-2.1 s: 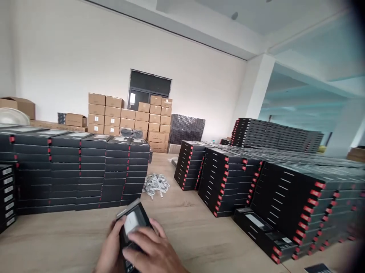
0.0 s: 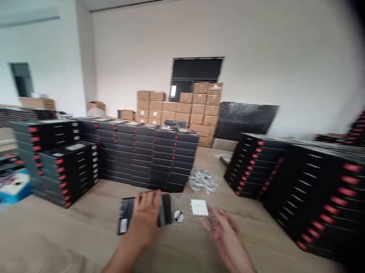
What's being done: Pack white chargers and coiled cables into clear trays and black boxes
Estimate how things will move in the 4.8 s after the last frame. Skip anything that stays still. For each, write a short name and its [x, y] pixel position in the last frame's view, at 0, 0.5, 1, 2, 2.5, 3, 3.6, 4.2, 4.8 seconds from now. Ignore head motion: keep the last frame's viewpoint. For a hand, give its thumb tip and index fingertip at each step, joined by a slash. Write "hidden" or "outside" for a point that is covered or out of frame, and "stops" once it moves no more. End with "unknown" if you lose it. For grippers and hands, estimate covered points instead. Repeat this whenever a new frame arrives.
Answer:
black retail box with window: [143, 213] [124, 223] stops
clear tray with white charger: [191, 211] [195, 250] [191, 248] outside stops
coiled white cable: hidden hidden hidden [200, 229] [198, 234] [197, 228] [207, 239] [212, 250] [211, 242]
left hand: [160, 226]/[164, 193] [188, 266]/[203, 239] [193, 250]/[195, 227] [196, 225]/[193, 223] [200, 233]/[198, 231] [199, 238]/[200, 231] [211, 252]/[213, 244] [213, 246]/[216, 246] [212, 241]/[213, 244]
right hand: [216, 212]/[217, 212] [206, 213]/[205, 219] unknown

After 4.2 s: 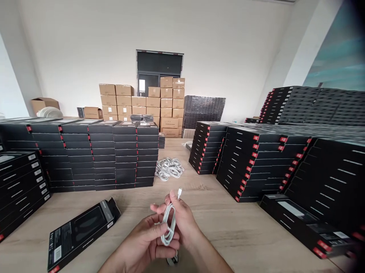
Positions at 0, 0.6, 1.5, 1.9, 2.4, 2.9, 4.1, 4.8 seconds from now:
coiled white cable: [168, 224] [167, 217] [163, 206] [162, 204] [163, 206] [162, 205] [154, 201] [161, 203]
left hand: [169, 220]/[173, 219] [168, 216]/[171, 218] [157, 207]/[161, 213] [160, 208]/[160, 214] [161, 208]/[161, 214] [157, 206]/[160, 210] [154, 201]/[151, 210] [159, 203]/[158, 212]
right hand: [175, 187]/[167, 202] [175, 189]/[164, 199] [166, 196]/[167, 212] [175, 189]/[170, 197] [175, 191]/[171, 200] [174, 190]/[167, 196] [167, 198]/[165, 191] [187, 184]/[184, 189]

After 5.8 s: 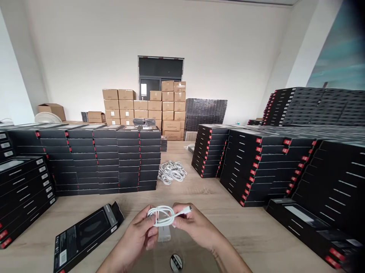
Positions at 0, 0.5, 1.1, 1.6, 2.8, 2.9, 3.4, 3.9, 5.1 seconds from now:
clear tray with white charger: [171, 247] [171, 247] [171, 247] [170, 244] [159, 200] [156, 200] [153, 202] [154, 200] [146, 209]
coiled white cable: [163, 216] [162, 213] [161, 210] [182, 211] [170, 210] [168, 210] [161, 214] [160, 217] [152, 223]
left hand: [160, 211]/[159, 219] [161, 209]/[158, 219] [157, 209]/[160, 212] [166, 218]/[166, 218] [158, 210]/[154, 204] [157, 210]/[153, 207] [157, 210]/[153, 208] [157, 209]/[155, 204] [146, 209]/[141, 186]
right hand: [170, 221]/[169, 221] [164, 210]/[166, 211] [162, 211]/[160, 213] [185, 191]/[179, 201] [176, 195]/[172, 186] [171, 198]/[167, 189] [167, 207]/[162, 192] [168, 208]/[164, 195] [163, 206]/[158, 200]

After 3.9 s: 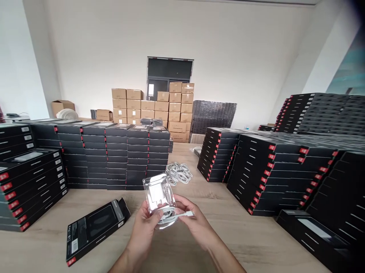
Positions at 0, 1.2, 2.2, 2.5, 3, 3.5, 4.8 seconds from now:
clear tray with white charger: [160, 200] [153, 208] [157, 213] [160, 214] [158, 213] [159, 219] [152, 210]
coiled white cable: [167, 217] [159, 222] [163, 227] [165, 229] [163, 228] [162, 236] [154, 226]
left hand: [165, 208]/[162, 203] [153, 208]/[148, 185] [163, 208]/[153, 186] [164, 211]/[156, 188] [162, 211]/[156, 189] [163, 219]/[161, 197] [151, 213]/[151, 187]
right hand: [175, 208]/[171, 195] [170, 207]/[165, 200] [172, 204]/[172, 204] [173, 200]/[175, 202] [172, 206]/[165, 195] [170, 211]/[160, 203] [166, 210]/[165, 190]

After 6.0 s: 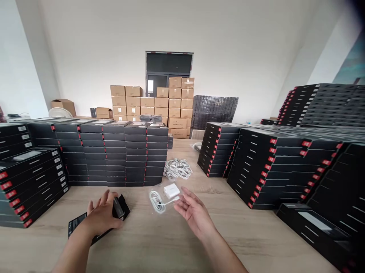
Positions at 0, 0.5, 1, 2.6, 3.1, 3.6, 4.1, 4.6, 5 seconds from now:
black retail box with window: [98, 220] [122, 214] [124, 210] [165, 214] [158, 215] [157, 217] stops
clear tray with white charger: [165, 197] [163, 190] [166, 186] [168, 206] [160, 214] [159, 218] stops
coiled white cable: [157, 201] [153, 192] [156, 188] [165, 217] hidden hidden hidden hidden hidden
left hand: [116, 218]/[118, 197] [142, 213]/[144, 186] [142, 213]/[143, 181] [163, 215]/[153, 185] [148, 202]/[152, 199] [146, 203]/[153, 200] [146, 203]/[153, 202] [146, 204]/[153, 201] [146, 206]/[153, 205]
right hand: [183, 192]/[182, 187] [181, 194]/[184, 183] [187, 191]/[190, 180] unknown

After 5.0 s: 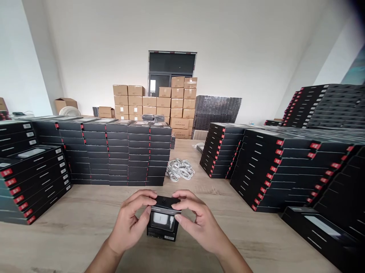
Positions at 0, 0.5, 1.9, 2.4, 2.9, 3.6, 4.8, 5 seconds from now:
black retail box with window: [163, 219] [165, 205] hidden [40, 142] stops
clear tray with white charger: [163, 220] [164, 202] hidden hidden hidden hidden hidden hidden
black retail box with window: [326, 231] [326, 231] [326, 231] [326, 231] [326, 231] [155, 210] [154, 215] [159, 214]
left hand: [149, 206]/[157, 206] [169, 225]/[154, 182] unknown
right hand: [178, 213]/[173, 210] [182, 196]/[183, 189] [176, 199]/[170, 200] [177, 207]/[169, 205] [266, 221]/[259, 204] [160, 240]/[156, 207] [174, 223]/[166, 200] [182, 215]/[177, 194]

